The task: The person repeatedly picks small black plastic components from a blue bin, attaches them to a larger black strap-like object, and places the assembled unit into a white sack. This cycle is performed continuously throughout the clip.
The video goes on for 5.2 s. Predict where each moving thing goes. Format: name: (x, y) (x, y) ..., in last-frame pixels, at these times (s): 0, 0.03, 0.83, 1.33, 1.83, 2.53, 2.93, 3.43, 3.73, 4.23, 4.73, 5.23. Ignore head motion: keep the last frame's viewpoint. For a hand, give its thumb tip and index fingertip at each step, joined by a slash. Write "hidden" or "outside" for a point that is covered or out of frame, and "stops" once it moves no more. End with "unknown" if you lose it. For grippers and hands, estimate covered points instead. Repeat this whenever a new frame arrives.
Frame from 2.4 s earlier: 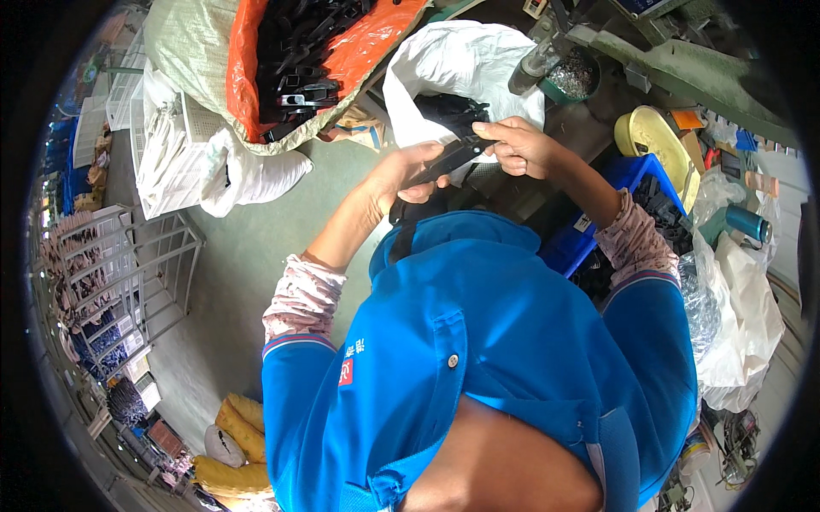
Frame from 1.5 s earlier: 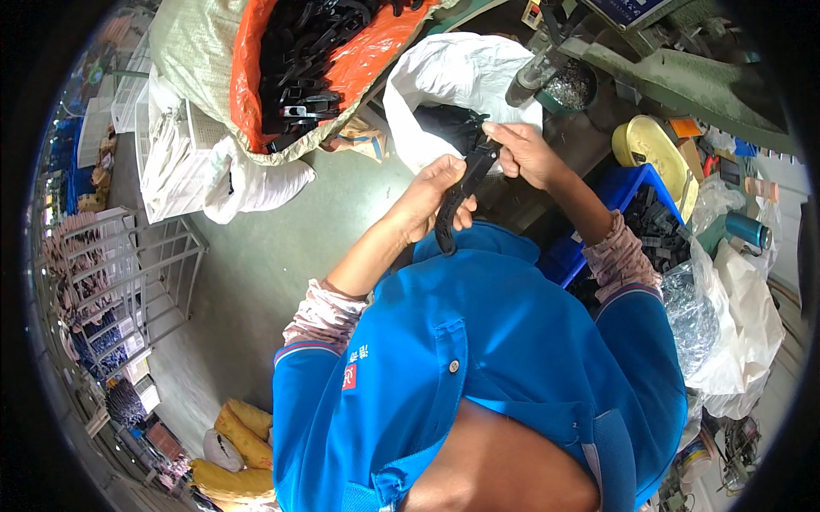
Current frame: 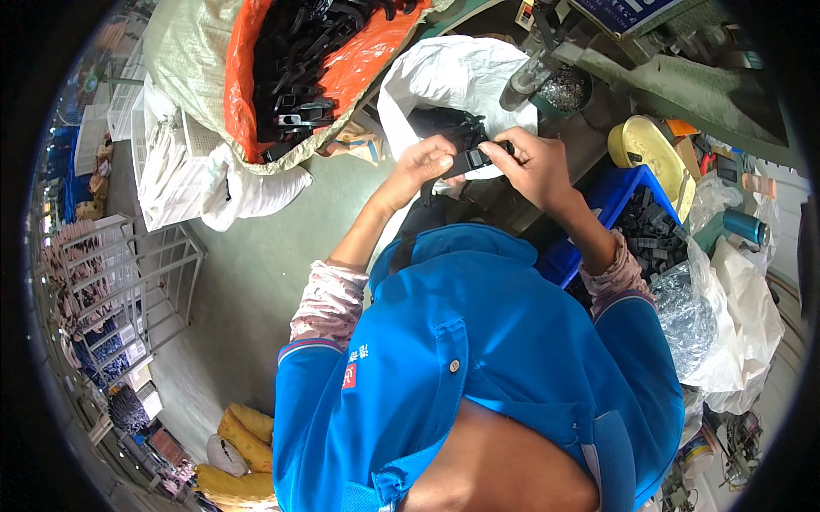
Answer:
long black plastic buckle strap: (451, 165) (451, 165) (447, 171) (454, 167) (451, 139) hidden hidden hidden hidden hidden hidden hidden
long black plastic buckle strap: hidden hidden hidden hidden hidden hidden hidden (355, 32) (468, 122) (547, 181) (564, 223) (552, 196)
small black plastic clip: hidden hidden hidden hidden hidden hidden hidden hidden hidden hidden (576, 254) (573, 225)
left hand: (451, 158)/(454, 162) (450, 157)/(454, 162) (448, 146)/(455, 159) (449, 149)/(450, 160) (445, 128)/(450, 134) (322, 110)/(338, 91) (315, 112)/(333, 102) (351, 27)/(347, 15) (481, 98)/(490, 99) (572, 190)/(575, 186) (577, 247)/(587, 237) (566, 220)/(575, 209)
right hand: (484, 150)/(495, 147) (482, 152)/(495, 148) (495, 128)/(509, 157) (489, 121)/(503, 156) (548, 105)/(549, 107) (580, 112)/(587, 106) (576, 102)/(583, 93) (529, 74)/(530, 82) (522, 84)/(521, 80) (649, 250)/(654, 237) (585, 267)/(576, 259) (614, 249)/(616, 245)

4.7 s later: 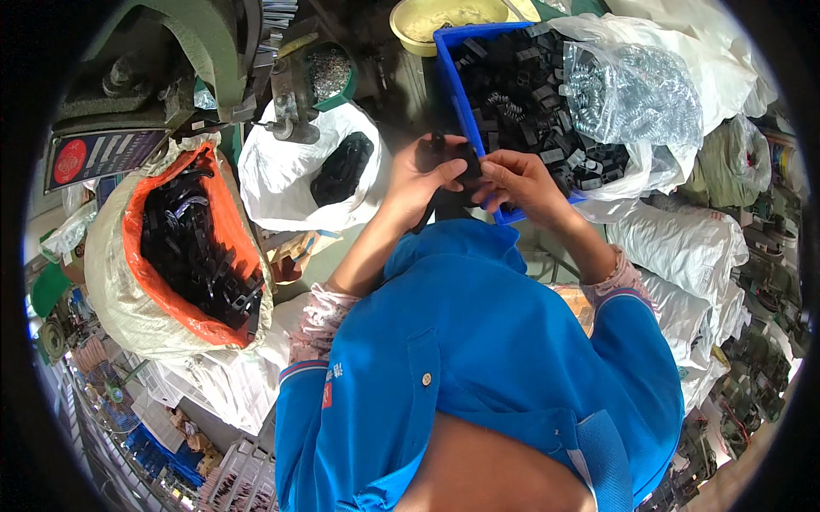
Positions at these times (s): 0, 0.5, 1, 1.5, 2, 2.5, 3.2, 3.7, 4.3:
long black plastic buckle strap: (429, 160) (393, 158) (392, 167) (335, 183) (313, 189) (305, 218) (317, 175) (322, 158) (365, 197)
small black plastic clip: (469, 166) (435, 153) (417, 154) (354, 171) (342, 176) (335, 191) (356, 148) (367, 129) (398, 116)
left hand: (459, 163)/(461, 143) (424, 158)/(422, 142) (419, 166)/(411, 144) (349, 177)/(341, 158) (332, 188)/(323, 182) (319, 207)/(316, 202) (339, 162)/(337, 158) (347, 145)/(344, 140) (381, 172)/(383, 146)
right hand: (486, 166)/(476, 168) (516, 110)/(513, 106) (435, 146)/(427, 137) (378, 147)/(370, 135) (362, 178)/(353, 171) (350, 193)/(339, 178) (368, 140)/(361, 133) (380, 127)/(373, 116) (413, 98)/(407, 95)

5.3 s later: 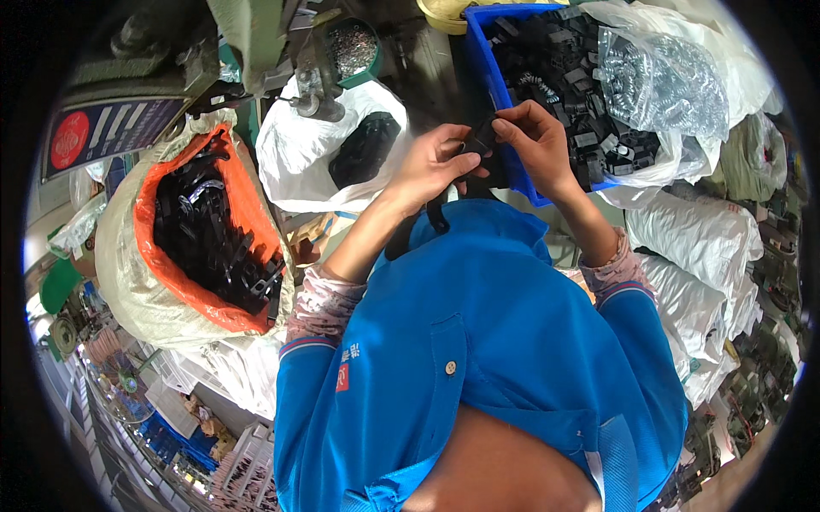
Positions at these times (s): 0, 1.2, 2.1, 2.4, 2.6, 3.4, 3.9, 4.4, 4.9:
long black plastic buckle strap: (448, 173) (472, 174) (423, 184) (384, 199) (377, 205) (339, 140) (320, 134) (287, 119) (294, 108)
small black plastic clip: (484, 133) (517, 157) (439, 145) (390, 159) (375, 167) (344, 122) (326, 119) hidden hidden
black plastic buckle lever: hidden hidden hidden hidden hidden (419, 2) (357, 90) (312, 94) (333, 80)
left hand: (477, 158)/(478, 135) (500, 180)/(486, 170) (431, 161)/(423, 176) (386, 187)/(383, 201) (371, 184)/(373, 195) (355, 146)/(347, 162) (333, 142)/(316, 153) (290, 136)/(279, 128) (303, 119)/(300, 92)
right hand: (497, 125)/(497, 122) (527, 171)/(521, 159) outside (486, 13)/(487, 11) (473, 3)/(476, 2) (425, 6)/outside (372, 92)/(349, 80) (324, 106)/(303, 88) (336, 88)/(335, 76)

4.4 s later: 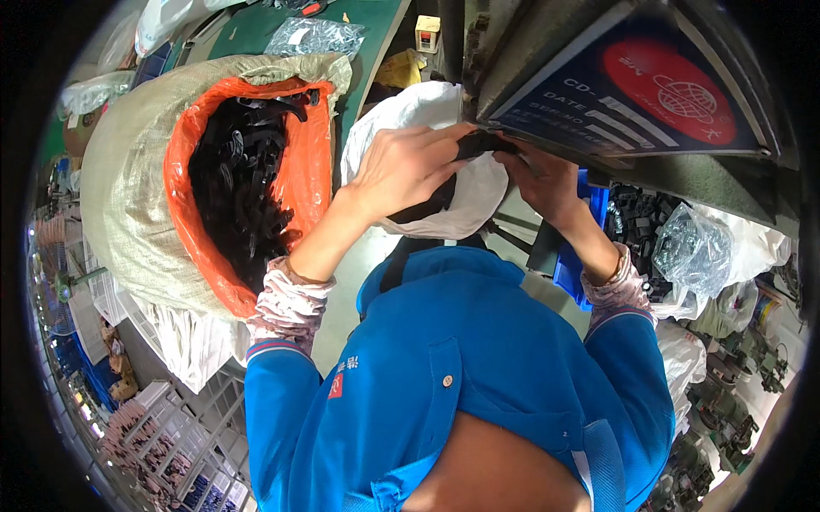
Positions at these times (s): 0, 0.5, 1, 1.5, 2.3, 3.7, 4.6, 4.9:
long black plastic buckle strap: hidden hidden hidden hidden hidden (504, 200) (599, 273) (599, 227)
small black plastic clip: hidden hidden hidden hidden hidden (616, 249) (606, 283) (611, 238)
left hand: (454, 166)/(449, 151) (465, 154)/(475, 127) (450, 154)/(445, 136) (449, 156)/(443, 136) (297, 217)/(293, 198) (527, 205)/(524, 196) (599, 288)/(607, 277) (608, 247)/(608, 232)
right hand: (497, 160)/(495, 134) (500, 144)/(502, 131) (501, 143)/(500, 128) (509, 114)/(511, 95) (528, 96)/(532, 84) (615, 258)/(612, 250) (644, 272)/(643, 267) (634, 258)/(635, 250)

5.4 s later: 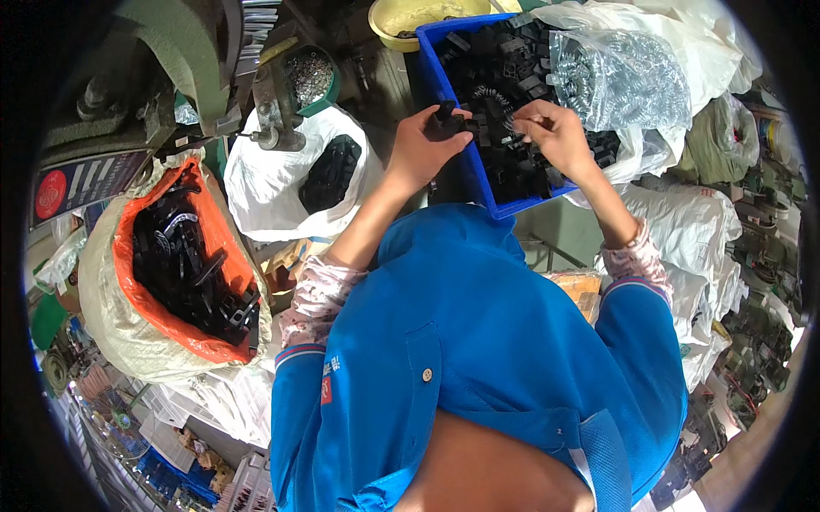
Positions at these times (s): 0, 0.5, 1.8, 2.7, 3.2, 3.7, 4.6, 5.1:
long black plastic buckle strap: (442, 124) (427, 125) (390, 167) (403, 170) (390, 137) (337, 186) (283, 171) (258, 157)
small black plastic clip: (469, 125) (451, 120) (442, 86) (427, 125) (412, 114) (343, 162) (287, 155) hidden
black plastic buckle lever: hidden hidden hidden hidden hidden hidden (306, 123) (280, 127)
small metal coil spring: (511, 123) (457, 117) (432, 93) hidden hidden hidden hidden hidden
left hand: (468, 138)/(465, 120) (456, 134)/(451, 112) (399, 133)/(408, 115) (424, 146)/(424, 124) (408, 132)/(394, 134) (344, 170)/(338, 187) (297, 178)/(283, 187) (265, 176)/(253, 149)
right hand: (517, 126)/(514, 121) (472, 122)/(460, 109) (466, 70)/(453, 72) (436, 109)/(435, 105) (432, 91)/(416, 92) (429, 34)/(429, 28) (311, 120)/(303, 113) (288, 135)/(273, 122)

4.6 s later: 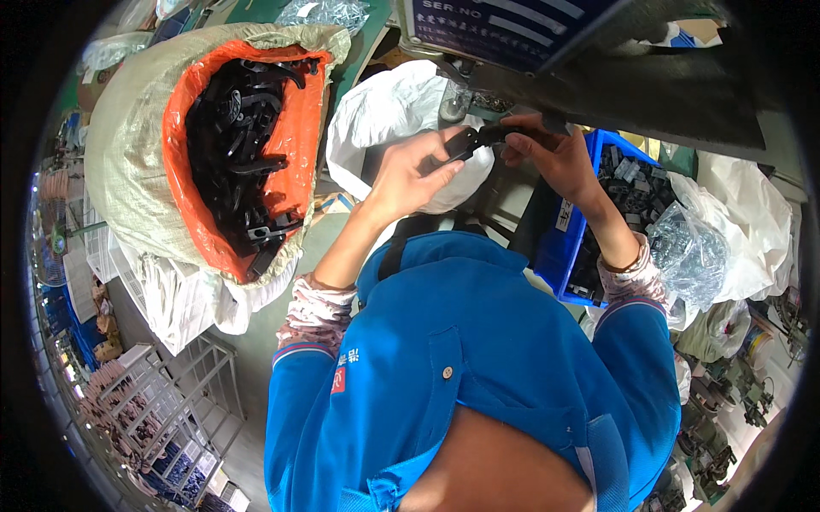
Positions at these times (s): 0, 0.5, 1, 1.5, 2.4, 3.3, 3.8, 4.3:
long black plastic buckle strap: (448, 151) (440, 121) (443, 106) (435, 103) (433, 101) hidden hidden hidden
long black plastic buckle strap: (260, 165) (260, 165) (260, 165) (260, 165) (260, 165) (271, 147) (409, 171) (527, 168)
black plastic buckle lever: (502, 133) (479, 116) (474, 105) (482, 100) (476, 100) hidden hidden hidden
left hand: (457, 167)/(437, 163) (432, 141)/(441, 110) (437, 121)/(442, 99) (428, 125)/(426, 106) (424, 117)/(425, 100) (268, 159)/(273, 134) (430, 149)/(427, 138) (549, 182)/(547, 175)
right hand: (513, 138)/(503, 123) (482, 130)/(476, 106) (483, 119)/(487, 102) (483, 106)/(483, 96) (501, 100)/(497, 88) (488, 93)/(482, 91) (444, 108)/(449, 97) (623, 202)/(635, 203)

